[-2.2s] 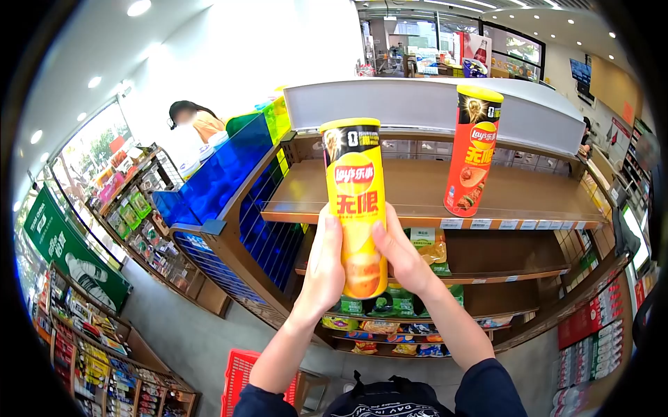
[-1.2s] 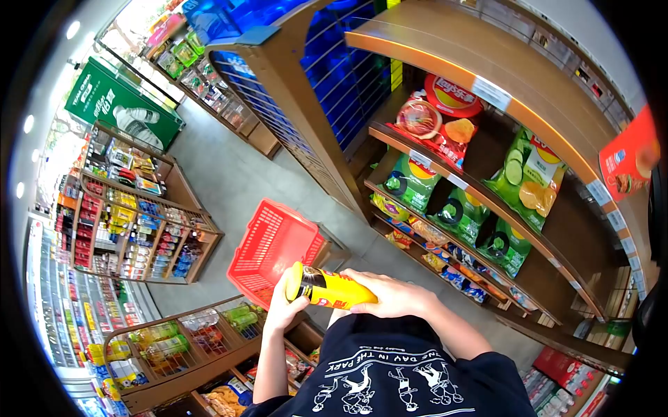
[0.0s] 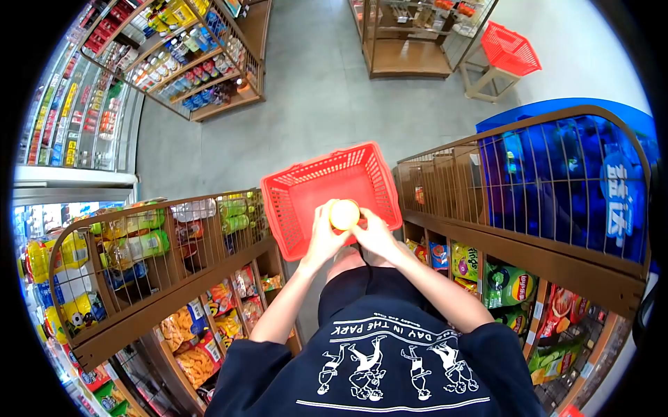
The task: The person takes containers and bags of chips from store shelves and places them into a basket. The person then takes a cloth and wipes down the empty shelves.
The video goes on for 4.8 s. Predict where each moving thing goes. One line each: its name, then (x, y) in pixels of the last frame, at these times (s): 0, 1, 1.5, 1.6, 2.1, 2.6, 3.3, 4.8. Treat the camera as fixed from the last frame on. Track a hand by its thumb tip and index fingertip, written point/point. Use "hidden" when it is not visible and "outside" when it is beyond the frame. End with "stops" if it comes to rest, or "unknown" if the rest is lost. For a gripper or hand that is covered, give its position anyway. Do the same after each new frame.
yellow Lay's chip canister: (344, 216) (376, 212) stops
red Lay's chip canister: (571, 412) (571, 412) (571, 412) (571, 412) (571, 412) (571, 412) (571, 412) outside
left hand: (350, 228)/(334, 200) (373, 220)/(371, 196) (356, 228)/(358, 205) (353, 228)/(359, 210) (370, 230)/(369, 234) (458, 326)/(434, 337) unknown
right hand: (350, 225)/(355, 205) (371, 224)/(388, 208) (373, 236)/(384, 223) (374, 242)/(382, 233) (420, 254)/(407, 268) (490, 356)/(468, 367) outside outside

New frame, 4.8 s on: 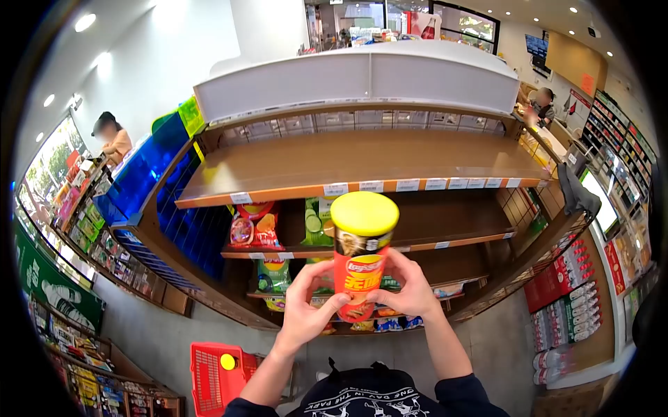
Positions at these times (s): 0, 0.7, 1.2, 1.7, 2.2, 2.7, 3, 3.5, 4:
red Lay's chip canister: (360, 263) (353, 286) (339, 309) (266, 354) (239, 395) (220, 405) (217, 390) (231, 384) (241, 380)
left hand: (348, 295)/(333, 263) (345, 314)/(333, 286) (335, 332)/(320, 311) (267, 365)/(249, 350) (241, 406)/(232, 399) (223, 412)/(211, 407) (221, 393)/(210, 393) (236, 389)/(225, 386) (243, 389)/(235, 382)
right hand: (366, 299)/(369, 250) (361, 317)/(360, 274) (350, 331)/(342, 295) (276, 372)/(268, 346) (255, 400)/(250, 392) (235, 410)/(219, 392) (227, 395)/(218, 381) (240, 389)/(236, 376) (250, 388)/(248, 374)

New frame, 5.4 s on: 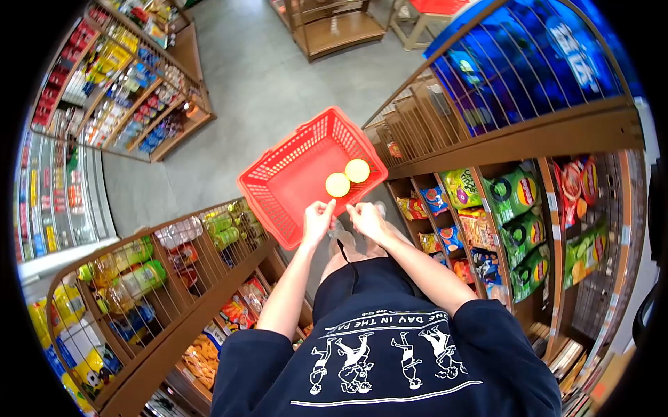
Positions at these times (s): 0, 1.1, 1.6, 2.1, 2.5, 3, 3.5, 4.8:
light green cucumber Lay's bag: (586, 255) (586, 255) (586, 255) (586, 255) (586, 255) (580, 257) (584, 282) (534, 317)
left hand: (332, 200)/(331, 211) (476, 300)/(468, 308) (513, 331)/(489, 340) (555, 302)/(550, 305) (582, 271)/(587, 258) (580, 252)/(581, 235) (582, 278)/(586, 262) (530, 316)/(529, 299)
right hand: (348, 208)/(354, 218) (482, 334)/(474, 336) (522, 346)/(503, 356) (567, 311)/(549, 321) (574, 292)/(575, 289) (576, 266)/(574, 264) (579, 296)/(578, 288) (541, 327)/(545, 312)

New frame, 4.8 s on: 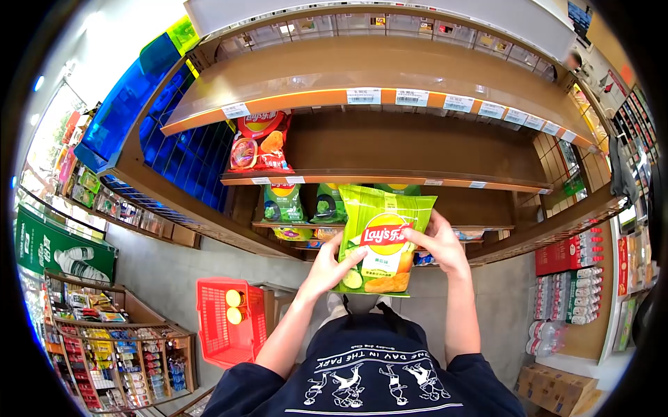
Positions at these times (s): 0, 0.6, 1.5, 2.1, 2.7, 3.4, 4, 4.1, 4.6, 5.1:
light green cucumber Lay's bag: (382, 241) (367, 291) (204, 334) (195, 340) (206, 295) (219, 295) stops
left hand: (365, 252)/(362, 236) (357, 305)/(353, 288) (213, 356)/(220, 349) (204, 357)/(212, 355) (220, 309)/(224, 309) (232, 302)/(233, 302) (230, 310)/(231, 310) (230, 316)/(230, 314) (227, 338)/(227, 335) (223, 331)/(224, 329)
right hand: (404, 233)/(409, 209) (381, 300)/(365, 273) (204, 329)/(206, 315) (185, 335)/(184, 324) (200, 287)/(192, 278) (215, 291)/(208, 286) (220, 288)/(215, 286) (220, 288)/(218, 287) (216, 312)/(217, 311) (217, 320)/(220, 318)

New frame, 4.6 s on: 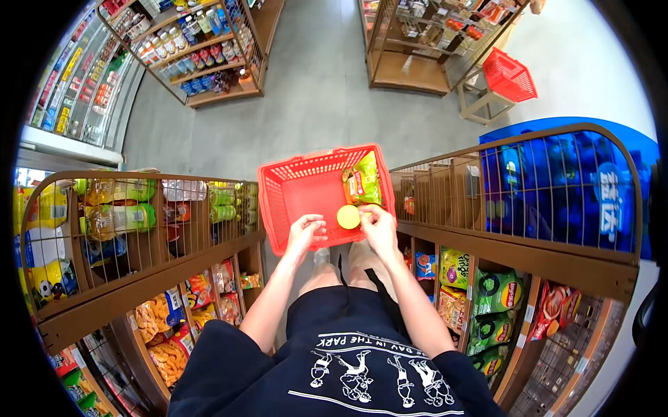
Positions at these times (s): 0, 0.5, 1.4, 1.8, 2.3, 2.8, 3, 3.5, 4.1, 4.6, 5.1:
red Lay's chip bag: (554, 312) (554, 312) (554, 312) (554, 312) (558, 313) (560, 328) (548, 336) (524, 344) (499, 342) (447, 355) (394, 325)
left hand: (318, 221)/(321, 216) (341, 238)/(345, 240) (466, 340)/(465, 346) (548, 331)/(553, 319) (557, 307)/(564, 284) (559, 323)/(571, 304) (539, 335)/(550, 315) (498, 349)/(513, 329) (473, 356)/(477, 329) (427, 371)/(434, 349) (379, 349)/(386, 319)
right hand: (361, 214)/(360, 210) (369, 248)/(372, 250) (504, 355)/(501, 348) (537, 358)/(542, 350) (546, 332)/(546, 325) (544, 350)/(549, 343) (529, 362)/(538, 354) (510, 365)/(517, 349) (482, 373)/(502, 345) (449, 376)/(459, 345) (397, 347)/(409, 310)

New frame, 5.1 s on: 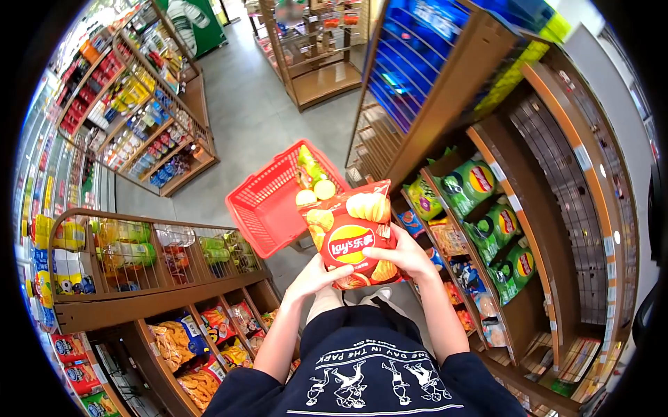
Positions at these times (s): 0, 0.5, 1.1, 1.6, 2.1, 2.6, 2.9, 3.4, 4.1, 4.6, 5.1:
red Lay's chip bag: (352, 238) (298, 247) (285, 205) (283, 171) (284, 174) (294, 181) stops
left hand: (353, 269)/(352, 243) (294, 266)/(297, 245) (259, 219)/(262, 210) (270, 196)/(277, 200) (279, 204)/(284, 203) (289, 194)/(288, 193) (292, 193)/(292, 190) (286, 207)/(288, 204) (272, 218)/(275, 219) (366, 263)/(369, 266) (413, 291)/(416, 293)
right hand: (364, 254)/(364, 223) (311, 246)/(312, 200) (294, 193)/(292, 186) (280, 158)/(286, 160) (283, 163)/(293, 160) (300, 182)/(302, 174) (304, 181)/(303, 173) (311, 170)/(311, 169) (315, 209)/(315, 229) (422, 284)/(406, 298) (463, 310)/(447, 312)

